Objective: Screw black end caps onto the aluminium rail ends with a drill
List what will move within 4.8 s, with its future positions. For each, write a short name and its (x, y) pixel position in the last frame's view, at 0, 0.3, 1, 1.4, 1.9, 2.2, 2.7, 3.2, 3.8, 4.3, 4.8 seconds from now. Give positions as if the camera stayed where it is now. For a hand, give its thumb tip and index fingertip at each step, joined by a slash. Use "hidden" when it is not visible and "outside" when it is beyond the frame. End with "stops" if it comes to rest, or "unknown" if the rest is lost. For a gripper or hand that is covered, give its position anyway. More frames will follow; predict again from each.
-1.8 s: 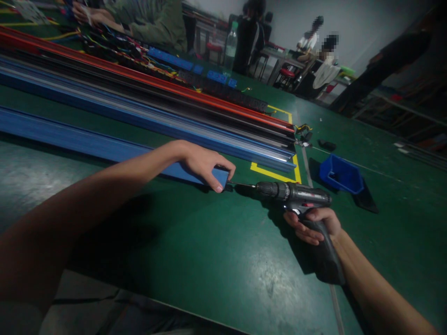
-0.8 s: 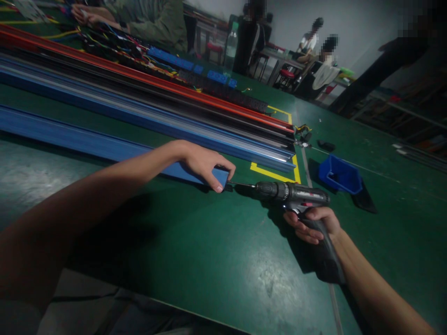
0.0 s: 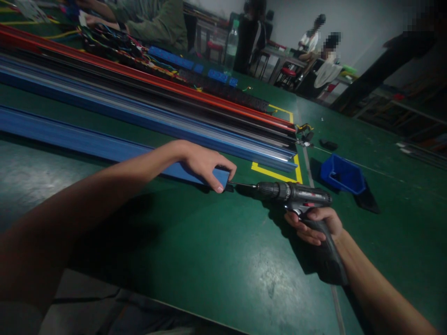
right hand: (309, 217)/(298, 221) (310, 218)/(300, 221) (309, 217)/(296, 221) (309, 218)/(298, 221) (310, 218)/(300, 221) (310, 218)/(297, 221) (310, 218)/(297, 221) (310, 218)/(298, 221) (309, 206)/(288, 212) (304, 205)/(291, 221) (307, 213)/(298, 216)

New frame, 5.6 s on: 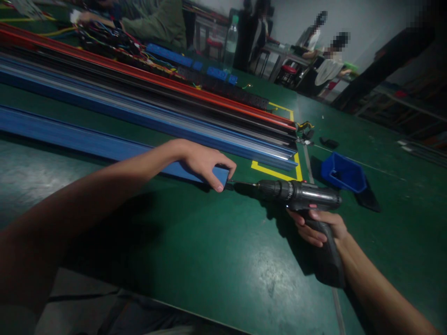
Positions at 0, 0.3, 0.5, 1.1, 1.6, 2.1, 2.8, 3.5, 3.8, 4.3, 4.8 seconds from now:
right hand: (310, 214)/(301, 219) (308, 211)/(300, 218) (307, 211)/(300, 219) (308, 213)/(301, 219) (307, 211)/(300, 215) (305, 207)/(292, 218) (305, 209)/(290, 212) (315, 217)/(289, 216) (321, 216)/(295, 219) (308, 217)/(295, 222) (308, 217)/(297, 222)

